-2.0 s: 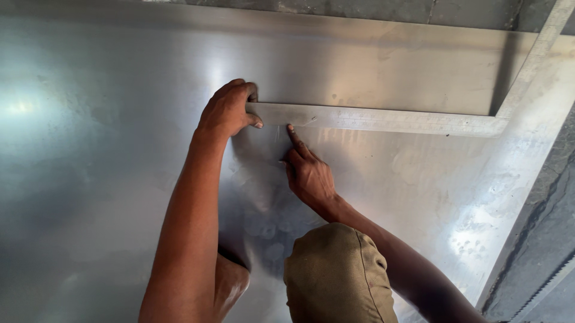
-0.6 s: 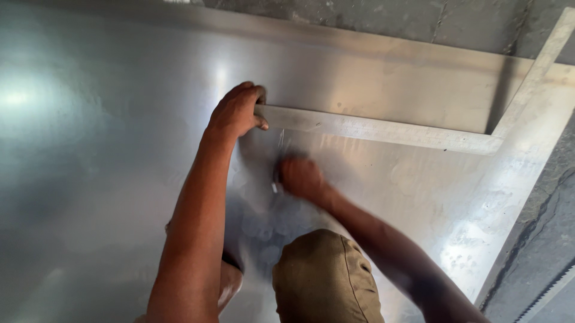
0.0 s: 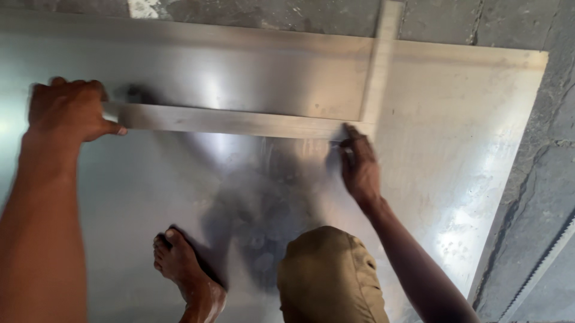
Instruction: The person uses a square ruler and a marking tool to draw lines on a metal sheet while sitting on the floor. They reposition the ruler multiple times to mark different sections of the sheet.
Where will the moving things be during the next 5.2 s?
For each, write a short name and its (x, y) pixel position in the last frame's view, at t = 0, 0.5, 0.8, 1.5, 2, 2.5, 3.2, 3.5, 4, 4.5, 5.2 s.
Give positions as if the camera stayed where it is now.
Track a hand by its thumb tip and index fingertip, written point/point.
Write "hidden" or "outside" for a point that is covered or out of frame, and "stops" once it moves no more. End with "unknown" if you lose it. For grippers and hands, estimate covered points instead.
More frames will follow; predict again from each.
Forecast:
steel L-shaped square ruler: (265, 125) (249, 125) (246, 124) (241, 124) (238, 124) (239, 126) (241, 127) stops
small yellow marking tool: (285, 186) (307, 178) (321, 173) (289, 162) (270, 117) (264, 145) (261, 142) (262, 143) (265, 143) (280, 205) (263, 143)
left hand: (141, 136)/(115, 103) (163, 139)/(150, 111) (159, 140)/(149, 109) (164, 139)/(153, 108) (161, 141)/(140, 110) (161, 140)/(140, 111) (161, 141)/(141, 110) (162, 143)/(143, 113) (162, 142)/(145, 112) (159, 140)/(149, 107) (162, 140)/(150, 108)
right hand: (342, 148)/(343, 136) (326, 153)/(326, 152) (320, 178)/(318, 172) (292, 164)/(291, 157) (267, 121)/(266, 113) (264, 148)/(262, 141) (263, 145)/(264, 143) (267, 148)/(268, 149) (268, 147)/(265, 141) (282, 193)/(277, 192) (263, 146)/(262, 140)

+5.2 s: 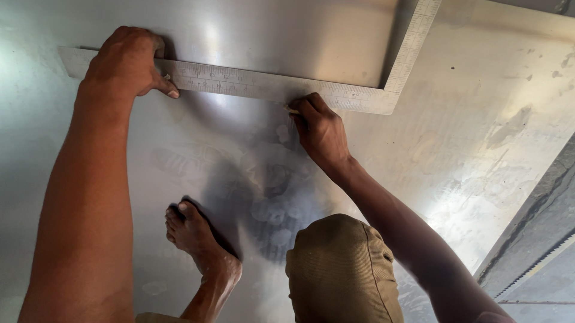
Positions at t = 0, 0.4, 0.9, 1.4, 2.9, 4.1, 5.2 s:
small yellow marking tool: (293, 110) (288, 106) (293, 111) (283, 181) (285, 111) (268, 105) (280, 175)
left hand: (174, 96)/(159, 55) (174, 97)/(160, 59) (174, 96)/(162, 58) (171, 97)/(162, 58) (170, 97)/(162, 56) (174, 95)/(164, 61) (173, 95)/(168, 63)
right hand: (293, 114)/(293, 107) (295, 119)/(302, 116) (293, 114)/(294, 106) (281, 163)/(281, 164) (286, 114)/(286, 107) (268, 111)/(268, 102) (271, 130)/(278, 126)

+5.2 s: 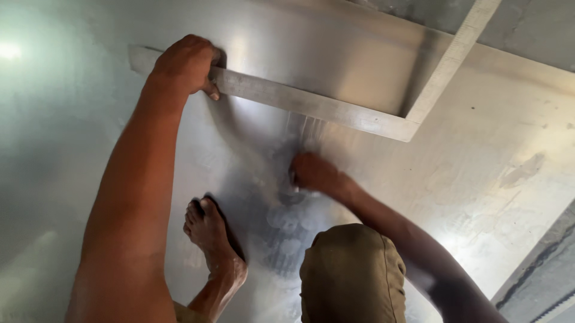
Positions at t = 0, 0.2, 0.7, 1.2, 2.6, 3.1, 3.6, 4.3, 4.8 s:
steel L-shaped square ruler: (301, 101) (301, 100) (301, 100) (301, 99) (178, 72) (185, 79) (171, 75) (181, 73) (177, 78)
small yellow marking tool: (296, 188) (295, 121) (294, 115) (289, 211) hidden hidden hidden hidden hidden
left hand: (212, 101)/(212, 73) (214, 100)/(213, 71) (218, 101)/(213, 67) (217, 96)/(217, 63) (41, 47)/(31, 6) (41, 57)/(35, 30) (39, 50)/(35, 28) (21, 49)/(12, 13) (46, 54)/(40, 32)
right hand: (294, 144)/(300, 142) (295, 133)/(296, 129) (297, 121)/(297, 116) (288, 190)/(290, 187) (248, 118)/(257, 118) (248, 121)/(251, 119) (254, 126)/(258, 118) (263, 117)/(270, 111) (252, 118)/(255, 115)

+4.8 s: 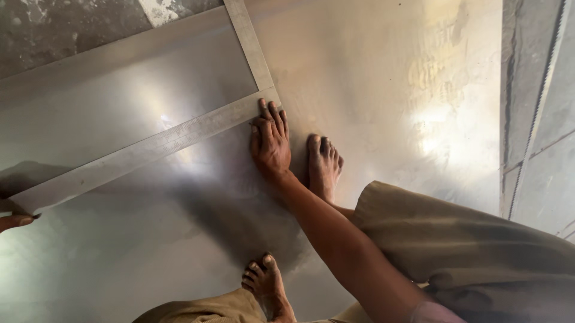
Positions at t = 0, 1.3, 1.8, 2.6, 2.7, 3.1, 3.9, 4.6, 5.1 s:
small yellow marking tool: hidden (74, 203) (67, 197) (65, 200) (63, 200) (65, 198) (92, 205) (73, 202) (59, 200)
left hand: (58, 201)/(38, 189) (48, 207)/(13, 186) (48, 207)/(14, 186) (47, 209)/(14, 188) (47, 210)/(14, 189) (47, 209)/(14, 187) (50, 208)/(17, 190) (42, 209)/(9, 192) (44, 210)/(11, 193)
right hand: (256, 124)/(256, 120) (84, 204)/(71, 200) (75, 200)/(70, 195) (73, 204)/(61, 197) (73, 205)/(61, 200) (74, 199)/(67, 196) (94, 207)/(91, 202) (115, 220)/(113, 219) (69, 203)/(64, 199)

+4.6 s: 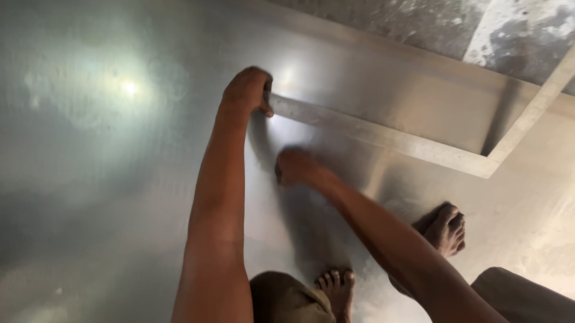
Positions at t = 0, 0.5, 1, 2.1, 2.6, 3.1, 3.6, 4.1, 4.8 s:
small yellow marking tool: (284, 127) (279, 120) (286, 163) (295, 161) (297, 160) (289, 158) (289, 157) (285, 153) (293, 158)
right hand: (281, 157)/(281, 156) (281, 126)/(282, 121) (287, 166)/(290, 164) (298, 163)/(303, 165) (300, 163)/(305, 165) (294, 160)/(299, 163) (293, 160)/(298, 162) (289, 155)/(293, 157) (299, 160)/(300, 155)

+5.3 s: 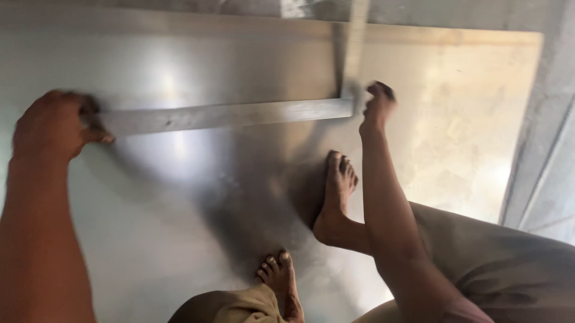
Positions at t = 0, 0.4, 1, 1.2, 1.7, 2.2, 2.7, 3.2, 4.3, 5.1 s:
steel L-shaped square ruler: (247, 114) (227, 110) (209, 117) (207, 115) (202, 117) (212, 125) (217, 127) (219, 130) stops
small yellow marking tool: (265, 119) (331, 85) (316, 89) (313, 87) (311, 87) (343, 94) (360, 149) (307, 144) hidden hidden
left hand: (110, 142)/(89, 114) (74, 137)/(32, 95) (55, 144)/(17, 110) (51, 143)/(8, 106) (53, 147)/(10, 108) (121, 135)/(104, 121) (111, 152)/(76, 127) (115, 155)/(82, 136) (134, 151)/(101, 116) (139, 147)/(107, 124)
right hand: (371, 82)/(370, 76) (311, 95)/(326, 79) (298, 102)/(313, 87) (296, 100)/(312, 86) (293, 100)/(309, 85) (339, 104)/(340, 87) (360, 154)/(357, 148) (307, 151)/(306, 146) (307, 159)/(302, 154) (311, 159)/(310, 157)

